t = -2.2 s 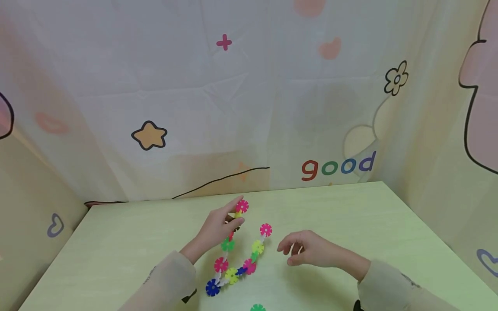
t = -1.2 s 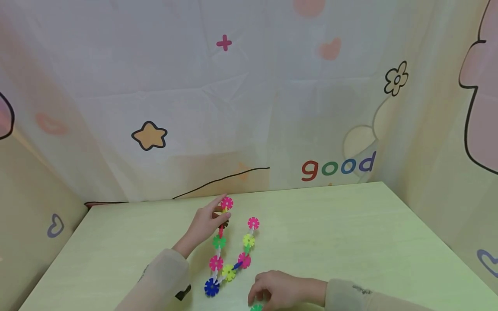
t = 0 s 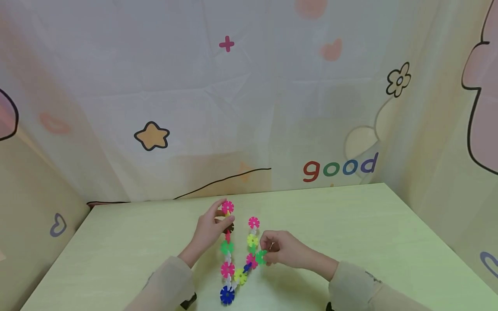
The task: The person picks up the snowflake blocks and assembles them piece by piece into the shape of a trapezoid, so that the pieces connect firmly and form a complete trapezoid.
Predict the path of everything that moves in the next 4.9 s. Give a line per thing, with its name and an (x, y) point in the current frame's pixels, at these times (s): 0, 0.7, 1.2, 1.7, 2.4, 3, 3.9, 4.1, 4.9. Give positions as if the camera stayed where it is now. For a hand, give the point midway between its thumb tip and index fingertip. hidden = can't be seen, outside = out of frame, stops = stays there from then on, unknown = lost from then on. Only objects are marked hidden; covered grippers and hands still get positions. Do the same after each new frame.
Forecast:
multicolored snowflake block chain: (237, 253) (246, 257) (251, 258) (253, 260) (255, 263) (255, 262) (248, 259) stops
light green snowflake block: (261, 257) (254, 221) (250, 218) (249, 218) (251, 220) (249, 222) (238, 219) stops
left hand: (235, 204) (240, 206) (244, 206) (247, 208) (250, 212) (248, 211) (240, 208) stops
right hand: (265, 248) (258, 216) (255, 214) (254, 216) (255, 217) (257, 225) (288, 302) (289, 310) outside

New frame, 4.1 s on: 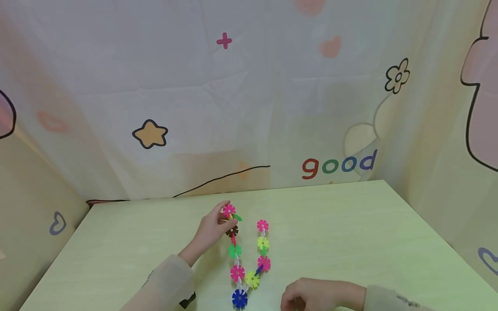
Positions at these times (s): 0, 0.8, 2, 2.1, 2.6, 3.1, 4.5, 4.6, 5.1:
multicolored snowflake block chain: (247, 257) (247, 256) (247, 257) (247, 258) (247, 258) (250, 261) (258, 263) stops
light green snowflake block: (237, 217) (237, 217) (238, 218) (238, 219) (238, 219) (241, 221) (249, 223) stops
teal green snowflake block: hidden hidden hidden (297, 308) (286, 275) (267, 235) (258, 227) stops
left hand: (238, 206) (238, 206) (239, 207) (239, 207) (239, 208) (241, 211) (248, 213) stops

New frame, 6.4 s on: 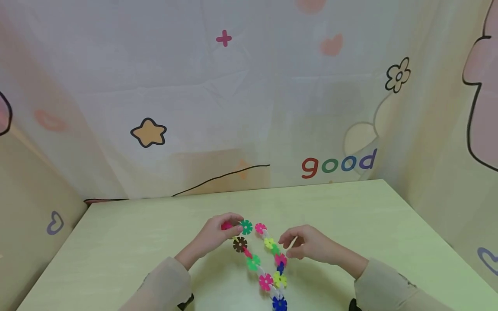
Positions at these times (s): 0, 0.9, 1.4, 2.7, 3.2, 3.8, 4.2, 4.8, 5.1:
blue snowflake block: hidden hidden hidden (317, 301) (294, 254) (266, 230) stops
right hand: (282, 242) (307, 302) (306, 305) (311, 290) (291, 245) (268, 224) (265, 223) stops

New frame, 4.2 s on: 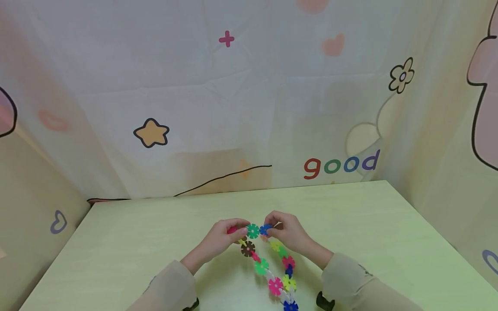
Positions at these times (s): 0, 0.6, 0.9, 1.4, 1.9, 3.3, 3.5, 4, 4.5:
teal green snowflake block: (253, 231) (254, 232) (255, 233) (255, 233) (257, 237) (253, 241) (252, 242) stops
blue snowflake block: (265, 229) (266, 231) (266, 232) (266, 232) (264, 233) (262, 238) stops
left hand: (252, 222) (254, 223) (254, 223) (255, 224) (258, 229) (257, 232) stops

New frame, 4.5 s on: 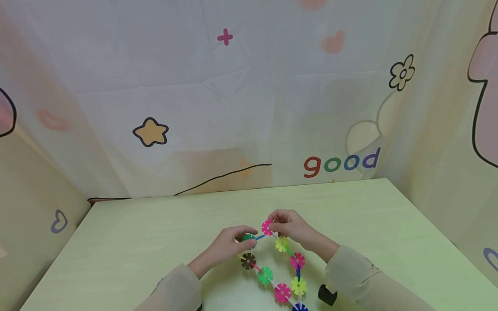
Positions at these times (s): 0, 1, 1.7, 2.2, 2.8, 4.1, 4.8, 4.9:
multicolored snowflake block chain: (275, 267) (269, 269) (269, 272) (272, 274) (269, 265) (268, 235) (272, 232) (272, 232)
teal green snowflake block: (248, 241) (245, 236) (246, 241) (247, 246) (240, 237) (237, 232) (243, 234) (243, 234)
blue snowflake block: (260, 237) (256, 233) (257, 237) (258, 243) (251, 234) (242, 224) (246, 227) (246, 227)
left hand: (260, 232) (256, 229) (258, 233) (259, 238) (253, 230) (249, 226) (249, 231) (248, 231)
right hand: (269, 220) (267, 224) (266, 228) (265, 232) (274, 226) (288, 220) stops

